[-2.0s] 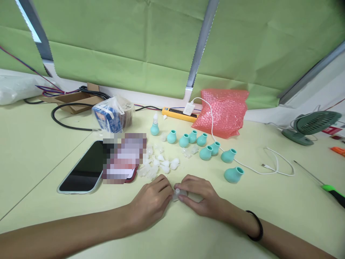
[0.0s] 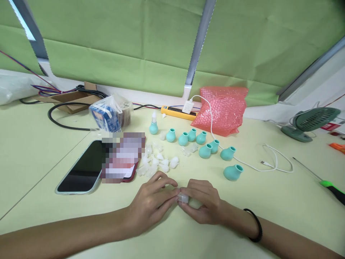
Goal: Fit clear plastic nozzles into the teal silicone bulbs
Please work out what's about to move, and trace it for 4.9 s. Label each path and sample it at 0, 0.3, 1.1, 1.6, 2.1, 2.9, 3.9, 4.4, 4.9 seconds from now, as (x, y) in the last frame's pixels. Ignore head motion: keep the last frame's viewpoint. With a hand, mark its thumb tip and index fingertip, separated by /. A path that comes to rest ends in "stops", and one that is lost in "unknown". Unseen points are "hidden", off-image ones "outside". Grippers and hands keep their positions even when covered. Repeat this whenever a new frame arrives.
clear plastic connector tube: (183, 197) (183, 192) (182, 195) (182, 194) (182, 192) (178, 198) (178, 195) (177, 190) (177, 190)
left hand: (175, 197)/(184, 197) (178, 195)/(177, 197) (179, 195)/(181, 194) (176, 194)/(185, 192) (175, 202)/(188, 188) (184, 202)/(181, 211) (182, 203)/(184, 197) (181, 199)/(182, 190) (182, 201)/(178, 192)
right hand: (183, 201)/(179, 194) (184, 196)/(181, 190) (183, 198)/(179, 192) (183, 200)/(181, 192) (183, 198)/(180, 190) (183, 200)/(178, 198) (183, 199)/(177, 191) (200, 175)/(197, 169) (237, 175)/(235, 168)

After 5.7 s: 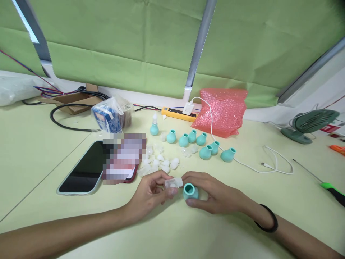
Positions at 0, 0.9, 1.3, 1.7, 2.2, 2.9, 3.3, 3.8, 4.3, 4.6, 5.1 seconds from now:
clear plastic connector tube: (174, 183) (176, 193) (177, 198) (178, 206) (178, 194) (183, 175) (182, 183) (188, 184) (185, 186) (184, 187) (184, 191)
teal silicone bulb: (190, 192) (195, 196) (196, 198) (196, 205) (198, 200) (198, 180) (197, 188) (208, 188) (204, 189) (203, 192) (202, 194)
white translucent nozzle tip: (165, 169) (165, 169) (165, 169) (165, 169) (165, 169) (169, 171) (171, 180) (174, 183) (173, 184) (173, 184) (173, 188)
left hand: (177, 192)/(175, 189) (181, 200)/(179, 197) (182, 205)/(181, 201) (183, 218)/(185, 204) (177, 213)/(185, 183) (168, 174)/(170, 169) (173, 185)/(176, 181) (172, 186)/(175, 181) (174, 190)/(178, 181) (175, 189)/(178, 185) (176, 194)/(175, 195)
right hand: (189, 201)/(185, 195) (192, 202)/(191, 202) (191, 218)/(196, 212) (195, 227)/(194, 218) (186, 196)/(182, 200) (189, 180)/(184, 176) (188, 190)/(183, 182) (196, 192)/(190, 185) (194, 193)/(188, 186) (192, 195)/(187, 187) (190, 199)/(184, 190)

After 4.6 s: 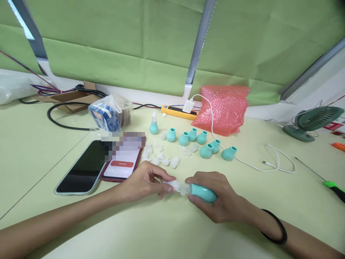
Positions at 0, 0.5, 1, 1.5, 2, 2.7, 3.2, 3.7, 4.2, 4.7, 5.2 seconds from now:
clear plastic connector tube: (184, 189) (184, 192) (184, 194) (183, 189) (197, 197) (227, 154) stops
teal silicone bulb: (204, 194) (203, 196) (203, 197) (202, 193) (207, 201) (219, 162) stops
white translucent nozzle tip: (172, 185) (173, 189) (173, 191) (171, 188) (188, 196) (233, 150) stops
clear plastic connector tube: (187, 150) (187, 150) (187, 150) (187, 150) (187, 150) (187, 150) (187, 150) (186, 150) (184, 171) (178, 187) (178, 190)
left hand: (174, 191)/(177, 186) (175, 195)/(174, 197) (177, 198)/(177, 196) (176, 195)/(181, 186) unknown
right hand: (193, 196)/(187, 188) (190, 201)/(184, 191) (189, 201)/(184, 190) (189, 194)/(185, 186) (198, 201)/(192, 198) (226, 154)/(229, 153) (224, 151)/(226, 138) (184, 173)/(178, 158) (189, 176)/(184, 172) (178, 193)/(175, 185) (177, 195)/(177, 188)

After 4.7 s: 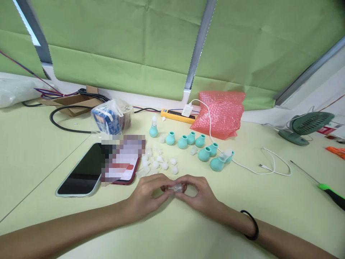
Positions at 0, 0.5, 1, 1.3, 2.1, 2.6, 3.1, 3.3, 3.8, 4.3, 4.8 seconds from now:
clear plastic connector tube: (177, 188) (177, 190) (178, 190) (178, 190) (179, 190) (180, 190) (177, 191) (176, 193) (171, 194) (172, 186) (172, 185)
teal silicone bulb: (204, 155) (204, 155) (204, 155) (204, 155) (204, 155) (204, 155) (204, 155) (204, 155) (204, 155) (203, 154) (184, 191)
left hand: (172, 189)/(177, 186) (173, 193)/(178, 188) (172, 189)/(178, 187) (175, 191)/(182, 189) (171, 196)/(183, 189) (173, 198)/(181, 192) (176, 199)/(179, 178) (181, 205)/(183, 196) (178, 203)/(175, 205) (177, 194)/(179, 185) (172, 193)/(172, 182)
right hand: (177, 193)/(175, 186) (176, 196)/(176, 189) (176, 197)/(177, 190) (177, 197)/(178, 190) (178, 194)/(177, 191) (178, 195)/(183, 188) (181, 196)/(183, 190) (182, 195)/(179, 189) (193, 179)/(193, 161) (209, 150)/(212, 154) (190, 191)/(186, 180)

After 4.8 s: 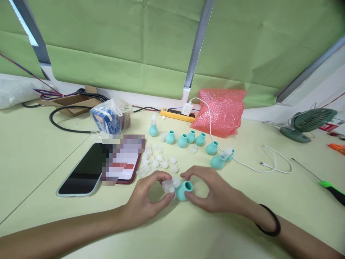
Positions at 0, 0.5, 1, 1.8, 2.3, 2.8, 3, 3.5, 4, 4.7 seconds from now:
clear plastic connector tube: (171, 185) (175, 186) (174, 190) (177, 198) (176, 197) (176, 196) (178, 193) (180, 185) (179, 190) (178, 196)
teal silicone bulb: (184, 191) (188, 189) (193, 189) (192, 196) (191, 195) (192, 196) (193, 194) (195, 190) (194, 194) (192, 198)
white translucent nozzle tip: (164, 165) (164, 165) (164, 165) (164, 165) (164, 165) (164, 166) (164, 166) (169, 182) (167, 185) (168, 193)
left hand: (171, 192)/(171, 182) (175, 196)/(176, 182) (173, 196)/(177, 188) (169, 202)/(182, 194) (171, 205)/(182, 192) (161, 168)/(165, 164) (162, 171)/(165, 174) (173, 189)/(175, 182) (173, 194)/(171, 187) (174, 202)/(171, 201)
right hand: (190, 190)/(186, 179) (184, 193)/(178, 183) (189, 190)/(184, 188) (182, 204)/(177, 195) (179, 207)/(178, 193) (177, 206)/(175, 199) (178, 202)/(175, 196) (180, 193)/(178, 189) (178, 197)/(177, 195) (179, 204)/(179, 204)

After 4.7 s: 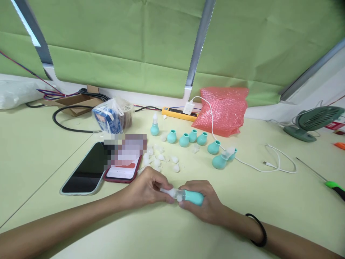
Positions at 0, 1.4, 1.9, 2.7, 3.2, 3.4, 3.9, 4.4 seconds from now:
clear plastic connector tube: (180, 195) (214, 148) stops
teal silicone bulb: (194, 197) (208, 154) stops
white translucent nozzle tip: (169, 192) (218, 141) (214, 145) (217, 144) stops
left hand: (175, 201)/(173, 200) (164, 173)/(168, 162) (164, 168)/(164, 159) (147, 156)/(165, 148) unknown
right hand: (180, 203)/(180, 203) (210, 149)/(214, 135) (210, 147)/(215, 141) (187, 174)/(181, 176) (191, 177)/(186, 181) (190, 178)/(186, 181) (191, 180)/(187, 182) (189, 194)/(185, 199)

